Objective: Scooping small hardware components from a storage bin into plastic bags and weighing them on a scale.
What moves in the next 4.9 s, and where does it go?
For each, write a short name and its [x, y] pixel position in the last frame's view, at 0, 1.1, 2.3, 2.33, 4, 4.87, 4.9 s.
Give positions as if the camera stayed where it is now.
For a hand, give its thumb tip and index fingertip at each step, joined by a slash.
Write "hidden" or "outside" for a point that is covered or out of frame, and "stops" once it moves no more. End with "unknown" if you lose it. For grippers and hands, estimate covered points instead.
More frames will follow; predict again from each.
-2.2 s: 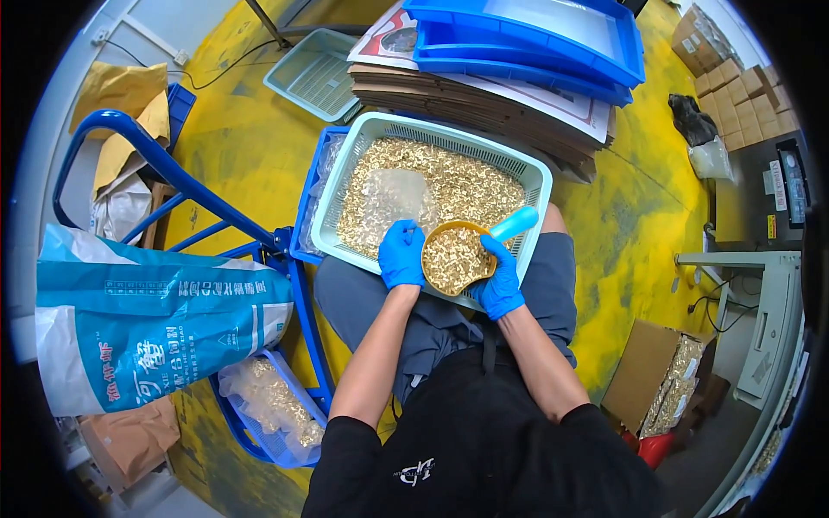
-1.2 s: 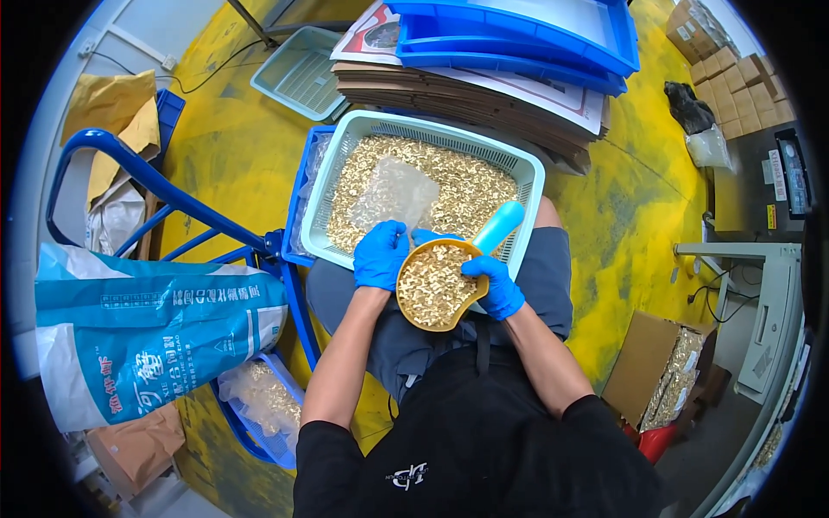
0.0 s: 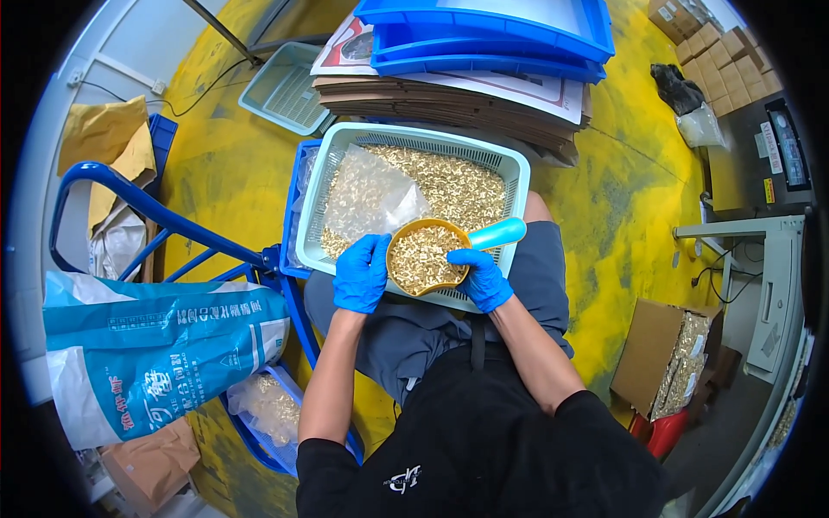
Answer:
yellow scoop with teal handle: [431, 255] [440, 256] [447, 279] [447, 278] [473, 241] [488, 234] [487, 234]
clear plastic bag: [370, 197] [373, 216] [407, 188] [414, 191] [426, 214] [443, 221] [443, 222]
left hand: [384, 239]/[384, 248] [392, 270]/[391, 253] [422, 252]/[428, 239] [423, 254]/[429, 242] [424, 255]/[420, 255] [444, 260]/[442, 266] [445, 260]/[443, 267]
right hand: [449, 257]/[434, 237] [460, 244]/[443, 230] [469, 267]/[441, 240] [469, 268]/[442, 242] [476, 204]/[468, 208] [461, 194]/[472, 201] [460, 194]/[472, 202]

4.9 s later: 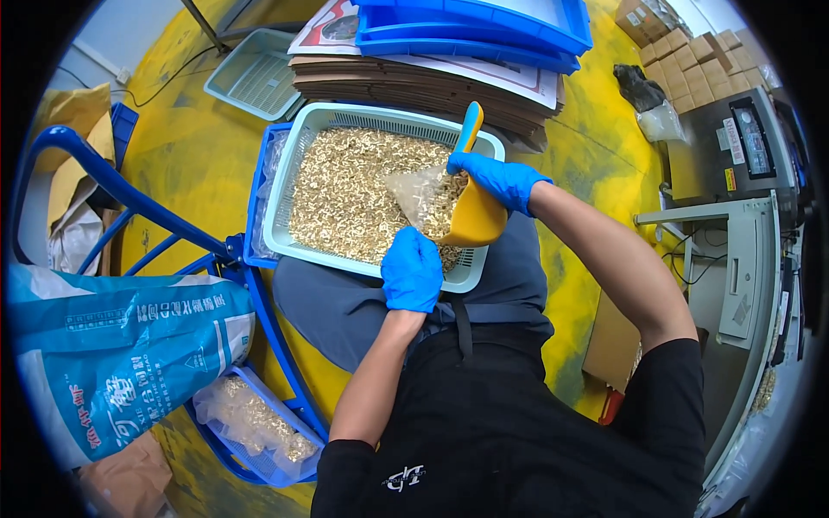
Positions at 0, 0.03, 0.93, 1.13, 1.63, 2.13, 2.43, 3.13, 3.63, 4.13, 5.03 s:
yellow scoop with teal handle: [471, 207] [471, 207] [467, 196] [471, 197] [471, 202] [469, 206] [464, 204] [463, 165] [339, 153] stops
clear plastic bag: [421, 199] [420, 200] [421, 198] [423, 202] [424, 207] [423, 214] [420, 214] [421, 217] [422, 214] [421, 218] [384, 219]
left hand: [422, 238]/[420, 246] [424, 239]/[422, 246] [425, 235]/[426, 241] [431, 235]/[429, 244] [435, 240]/[433, 250] [437, 246]/[434, 255] [435, 246]/[433, 253] [427, 243]/[424, 255] [416, 229]/[397, 256] [395, 212]/[384, 234] [374, 226]/[360, 247]
right hand: [445, 167]/[452, 178] [444, 167]/[451, 178] [432, 165]/[451, 174] [437, 167]/[457, 178] [433, 174]/[451, 186] [422, 180]/[446, 188] [412, 183]/[441, 180] [420, 142]/[456, 142] [388, 139]/[426, 104] [442, 190]/[452, 196] [404, 246]/[410, 236]

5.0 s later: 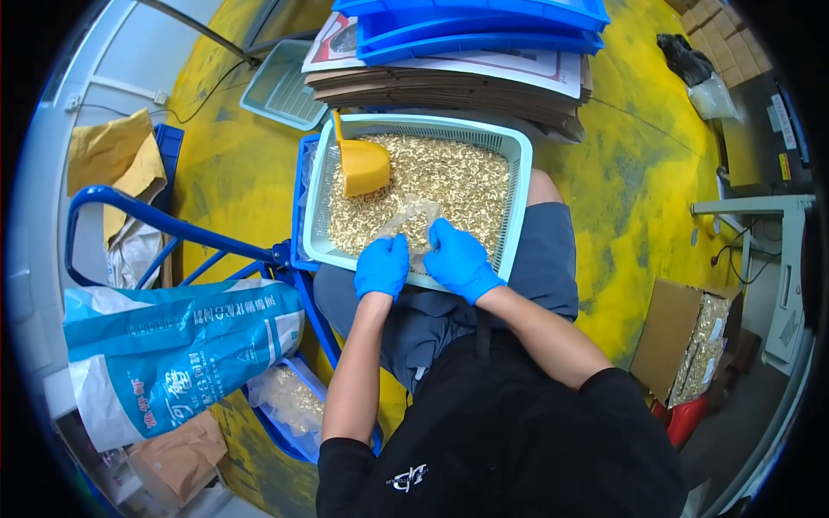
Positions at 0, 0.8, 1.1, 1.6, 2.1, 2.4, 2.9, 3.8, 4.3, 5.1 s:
clear plastic bag: [413, 227] [423, 231] [361, 251] [263, 438] [314, 456] [317, 446] [317, 438] stops
left hand: [403, 234]/[394, 253] [417, 230]/[406, 248] [346, 260]/[352, 272] [277, 441]/[287, 444] [319, 462]/[325, 467] [322, 449]/[325, 453] [307, 427]/[318, 437] [408, 255]/[397, 258] [415, 257]/[404, 266] [435, 377]/[409, 368]
right hand: [431, 255]/[437, 244] [455, 273]/[460, 267] [461, 255]/[462, 260] [475, 230]/[477, 236] [477, 208]/[480, 213] [480, 210]/[481, 216] [491, 225]/[493, 229] [466, 248]/[472, 245] [470, 242]/[474, 242] [611, 484]/[603, 475]

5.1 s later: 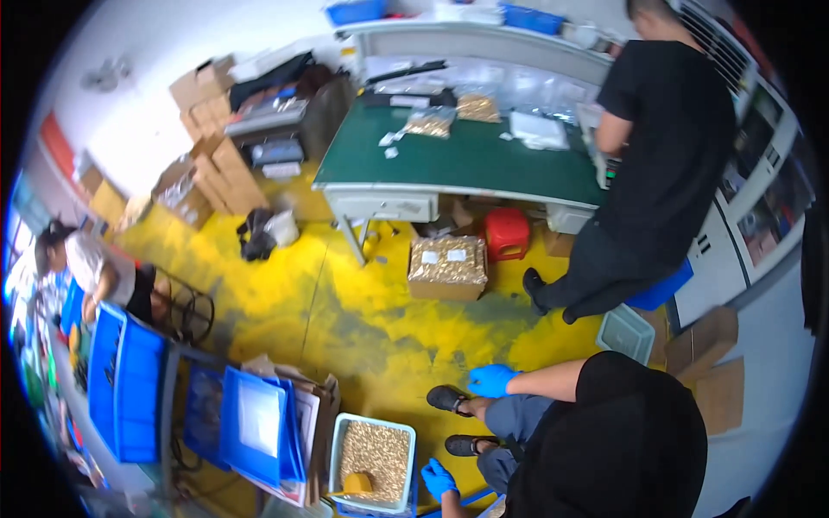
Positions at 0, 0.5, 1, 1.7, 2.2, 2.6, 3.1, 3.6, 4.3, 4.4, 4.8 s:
blue perforated basket of filled bags: [512, 513] [512, 513] [512, 513] [512, 513] [512, 513] [512, 507] [518, 511] outside [624, 437] [621, 408] [578, 319]
left hand: [432, 461]/[434, 469] [462, 506]/[456, 510] [580, 462]/[579, 467] [627, 490]/[623, 491] [565, 512]/[561, 512] [534, 515]/[533, 516] [541, 517]/[540, 517] outside [594, 498]/[587, 499] [586, 473]/[579, 473] [524, 356]/[517, 366]
right hand: [469, 388]/[475, 384] [526, 372]/[531, 371] [589, 340]/[590, 340] [589, 437]/[589, 432] [515, 495]/[508, 493] [498, 493]/[491, 492] [507, 497]/[507, 497] [555, 503]/[554, 504] [631, 394]/[628, 394] [627, 368]/[626, 366] [598, 297]/[594, 296]

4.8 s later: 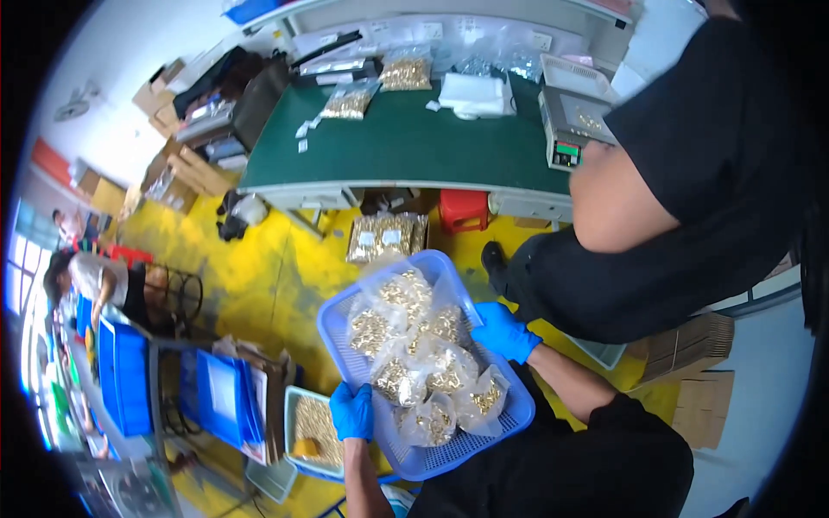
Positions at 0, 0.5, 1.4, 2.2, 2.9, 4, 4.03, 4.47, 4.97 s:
blue perforated basket of filled bags: [424, 364] [430, 233] [477, 144] [455, 129] [455, 129] [455, 129] [455, 129] hidden hidden
left hand: [367, 385]/[364, 392] [378, 231]/[372, 235] [433, 147]/[431, 149] [351, 225]/[347, 239] [304, 332]/[310, 344] [394, 469]/[406, 472] [392, 472]/[404, 476] [384, 495]/[393, 495] [358, 497]/[363, 495]
right hand: [477, 332]/[475, 329] [486, 254]/[484, 247] [511, 158]/[511, 157] [525, 153]/[532, 152] [368, 210]/[373, 211] [323, 323]/[329, 320] [319, 332]/[326, 329] [284, 415]/[291, 409] [312, 411]/[316, 407]

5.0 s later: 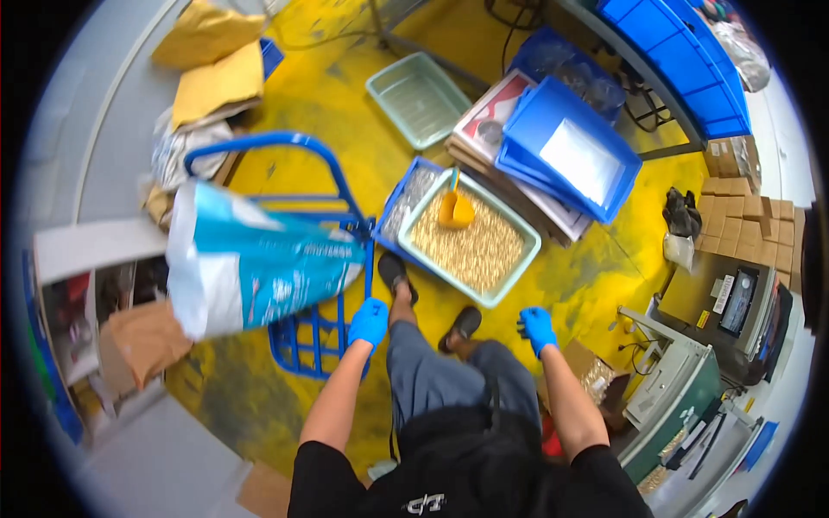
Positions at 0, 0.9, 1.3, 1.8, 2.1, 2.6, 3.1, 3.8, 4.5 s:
yellow scoop with teal handle: [455, 208] [455, 208] [455, 208] [455, 208] [455, 208] [455, 208] [455, 208] [446, 200] [508, 236]
empty pale green basket: [418, 100] [422, 102] [415, 92] [441, 128] [346, 267] [243, 399] [300, 358] [452, 303] [452, 303]
left hand: [383, 303]/[381, 303] [417, 133]/[410, 136] [394, 88]/[387, 85] [344, 107]/[350, 93] [279, 386]/[261, 384] [295, 449]/[294, 450] [328, 398]/[331, 394] [387, 239]/[382, 232] [449, 206]/[439, 193]
right hand: [523, 309]/[522, 311] [522, 290]/[535, 289] [520, 275]/[530, 273] [517, 269]/[528, 263] [514, 269]/[525, 261] [517, 268]/[529, 259] [507, 274]/[520, 264] [445, 206]/[466, 197] [508, 244]/[528, 234]

